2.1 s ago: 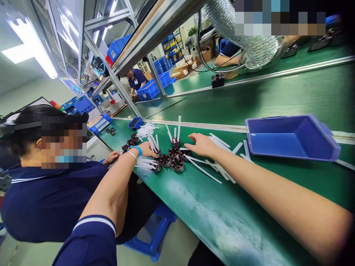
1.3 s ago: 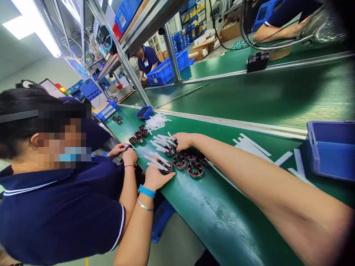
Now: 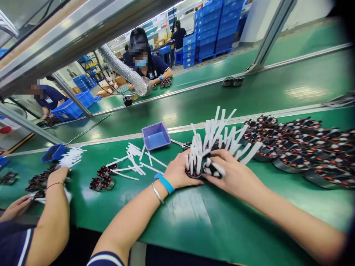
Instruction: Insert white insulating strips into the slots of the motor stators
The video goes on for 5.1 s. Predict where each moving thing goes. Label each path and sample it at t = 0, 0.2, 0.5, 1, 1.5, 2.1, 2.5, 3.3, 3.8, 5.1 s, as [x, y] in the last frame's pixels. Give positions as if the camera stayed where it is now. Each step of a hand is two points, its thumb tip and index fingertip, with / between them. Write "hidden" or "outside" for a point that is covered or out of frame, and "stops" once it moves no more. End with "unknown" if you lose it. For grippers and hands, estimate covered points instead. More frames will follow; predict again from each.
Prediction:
steel motor stator with copper windings: [108, 184] [108, 184] [108, 184] [109, 186] [119, 191] [140, 180] [164, 181] [169, 191] stops
white insulating strip: hidden hidden hidden hidden [158, 170] [161, 180] [172, 181] [158, 185] hidden [197, 215]
white insulating strip: hidden hidden hidden hidden [149, 168] [149, 168] [149, 168] [149, 168] [149, 168] [179, 189]
left hand: [205, 184]/[199, 154] [206, 179]/[196, 149] [176, 193]/[168, 167] [114, 192]/[105, 184] [122, 203]/[120, 194] [129, 171]/[141, 171] [164, 180]/[166, 172] [166, 190]/[168, 186] [164, 198]/[167, 185] [166, 192]/[173, 183]
right hand: [207, 168]/[207, 163] [211, 165]/[217, 152] [191, 207]/[181, 199] [149, 173]/[150, 173] [161, 178]/[164, 177] [166, 185]/[164, 184] [167, 181]/[173, 183] [165, 190]/[174, 194] [164, 182]/[178, 189] [169, 191]/[175, 208]

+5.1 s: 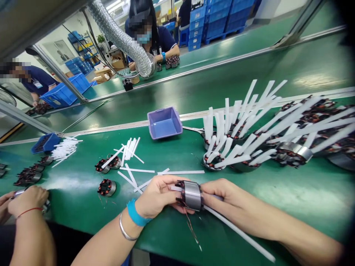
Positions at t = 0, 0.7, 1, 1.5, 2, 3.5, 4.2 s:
steel motor stator with copper windings: [190, 196] [196, 205] [197, 238] [174, 192] [188, 194] [175, 195] [191, 197]
white insulating strip: [236, 231] [225, 223] [222, 245] [233, 215] [244, 233] [226, 224] [233, 231]
white insulating strip: [211, 197] [204, 202] [211, 203] [227, 204] hidden [223, 207] [236, 231]
white insulating strip: [182, 172] [182, 172] [180, 174] [214, 180] [211, 193] [243, 202] [249, 199]
white insulating strip: [138, 170] [138, 170] [138, 170] [138, 170] [138, 170] [190, 172] hidden
left hand: [187, 197]/[192, 183] [188, 204]/[190, 193] [191, 233]/[200, 223] [183, 196]/[181, 184] [183, 203]/[192, 180] [184, 198]/[183, 183] [193, 199]/[194, 182]
right hand: [193, 197]/[202, 219] [192, 193]/[213, 210] [187, 180]/[187, 181] [205, 181]/[206, 184] [193, 195]/[203, 200] [197, 180]/[195, 175] unknown

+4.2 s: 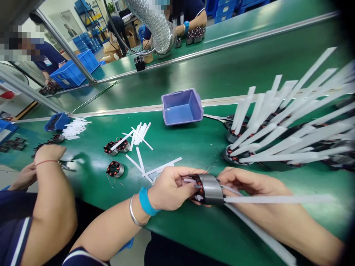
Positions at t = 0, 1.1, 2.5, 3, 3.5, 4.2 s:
steel motor stator with copper windings: [207, 190] [216, 228] [207, 188] [212, 196] [157, 154] [192, 179]
white insulating strip: [277, 199] hidden [254, 223] [249, 221] hidden hidden
white insulating strip: hidden hidden [261, 182] [251, 187] [204, 150] [272, 210]
white insulating strip: [164, 166] [151, 171] [189, 179] [192, 162] [195, 138] [274, 184]
white insulating strip: hidden hidden hidden hidden [151, 188] [248, 168]
left hand: [210, 192]/[211, 174] [206, 228]/[223, 222] [202, 185]/[206, 174] [203, 197]/[206, 187] [164, 158]/[155, 134] [195, 182]/[200, 169]

